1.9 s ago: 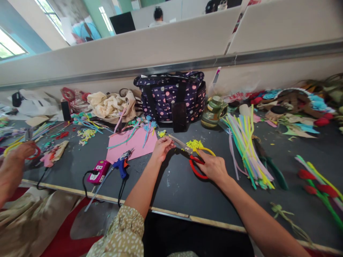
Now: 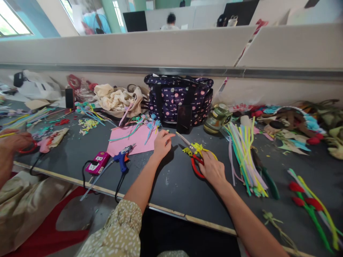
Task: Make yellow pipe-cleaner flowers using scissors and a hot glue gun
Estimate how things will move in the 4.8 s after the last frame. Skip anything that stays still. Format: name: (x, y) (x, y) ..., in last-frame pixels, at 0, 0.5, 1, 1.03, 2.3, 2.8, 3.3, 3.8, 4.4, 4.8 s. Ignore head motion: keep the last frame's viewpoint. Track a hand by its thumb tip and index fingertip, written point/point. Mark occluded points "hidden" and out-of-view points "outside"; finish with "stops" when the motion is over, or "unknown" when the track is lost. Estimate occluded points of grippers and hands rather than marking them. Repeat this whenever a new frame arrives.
scissors with red and yellow handles: (194, 152) (195, 151) (201, 147) (201, 147) (198, 149) (177, 168) (181, 176) (185, 177) (182, 181) (182, 181)
left hand: (170, 139)/(175, 136) (171, 143)/(180, 137) (171, 141)/(167, 132) (169, 139)/(166, 132) (162, 141)/(162, 135) (168, 163)/(168, 157) (186, 186)/(191, 174) (189, 189)/(191, 182) (186, 186)/(185, 182) (186, 185)/(185, 181)
right hand: (200, 161)/(200, 152) (202, 161)/(201, 151) (205, 157)/(208, 149) (205, 157)/(207, 149) (204, 157)/(204, 149) (180, 176)/(184, 169) (188, 182)/(189, 174) (188, 181)/(187, 176) (188, 181)/(186, 181) (190, 180)/(186, 181)

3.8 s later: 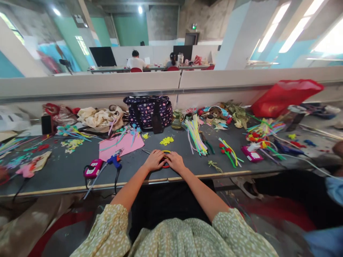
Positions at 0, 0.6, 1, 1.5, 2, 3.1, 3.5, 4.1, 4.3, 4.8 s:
scissors with red and yellow handles: (165, 158) (163, 162) (163, 162) (163, 163) (159, 163) stops
left hand: (166, 161)/(167, 158) (165, 161)/(164, 160) (165, 161)/(165, 160) (164, 160)/(164, 161) (175, 139)/(171, 146) (174, 145)/(170, 150) stops
right hand: (166, 159)/(166, 158) (166, 159)/(165, 161) (167, 158)/(165, 161) (166, 159)/(164, 160) (184, 133)/(181, 133) (197, 135)/(196, 134) (197, 136)/(198, 135) (199, 136)/(198, 136) stops

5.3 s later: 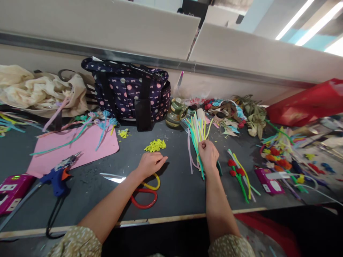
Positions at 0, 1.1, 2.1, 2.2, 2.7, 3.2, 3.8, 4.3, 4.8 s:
yellow pipe cleaner: hidden (202, 135) (227, 132) (230, 132) (264, 144) (209, 135) (196, 141) (116, 116) (109, 119)
left hand: (166, 158)/(158, 165) (166, 159)/(158, 165) (167, 160)/(160, 166) (167, 160)/(160, 166) (167, 160)/(159, 166) (167, 159)/(162, 164) (169, 161)/(167, 163) (136, 137)/(137, 138) unknown

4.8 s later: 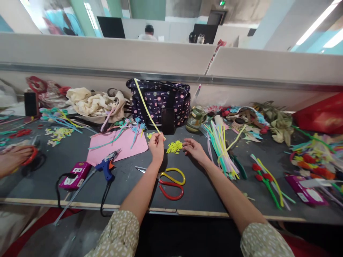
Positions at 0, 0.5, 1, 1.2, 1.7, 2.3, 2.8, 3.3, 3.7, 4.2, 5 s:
yellow pipe cleaner: (147, 120) (142, 123) (159, 137) (165, 157) (173, 146) (179, 143) (177, 152) (176, 148) (180, 142) (182, 142) (179, 143)
right hand: (184, 147)/(183, 141) (175, 146)/(173, 142) (182, 142)/(180, 143) (189, 137)/(188, 138) (199, 135)/(196, 135) (187, 144)/(182, 140) (186, 144)/(183, 143) (185, 142)/(182, 143) (185, 143)/(181, 142) (187, 140)/(183, 147) (180, 146)/(182, 142)

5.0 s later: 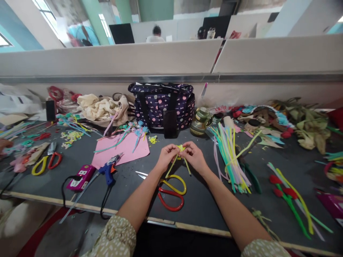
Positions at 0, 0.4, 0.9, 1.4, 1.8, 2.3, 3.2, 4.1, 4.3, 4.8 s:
yellow pipe cleaner: (180, 150) (177, 151) (171, 147) (177, 153) (177, 154) (177, 154) (180, 160) (184, 156) (183, 151) (182, 161)
left hand: (180, 149)/(178, 151) (180, 149)/(177, 153) (172, 144)/(172, 146) (178, 149)/(179, 151) (179, 150)/(179, 153) (181, 152)/(180, 155) (185, 157)/(184, 159) (186, 157)/(185, 160) (183, 152)/(186, 157) (184, 154)/(187, 159)
right hand: (180, 153)/(183, 148) (179, 156)/(180, 150) (181, 151)/(179, 149) (187, 147)/(185, 144) (182, 153)/(178, 155) (183, 151)/(180, 146) (198, 141)/(196, 143) (190, 145)/(192, 147) (190, 145)/(191, 147) (184, 150)/(185, 150)

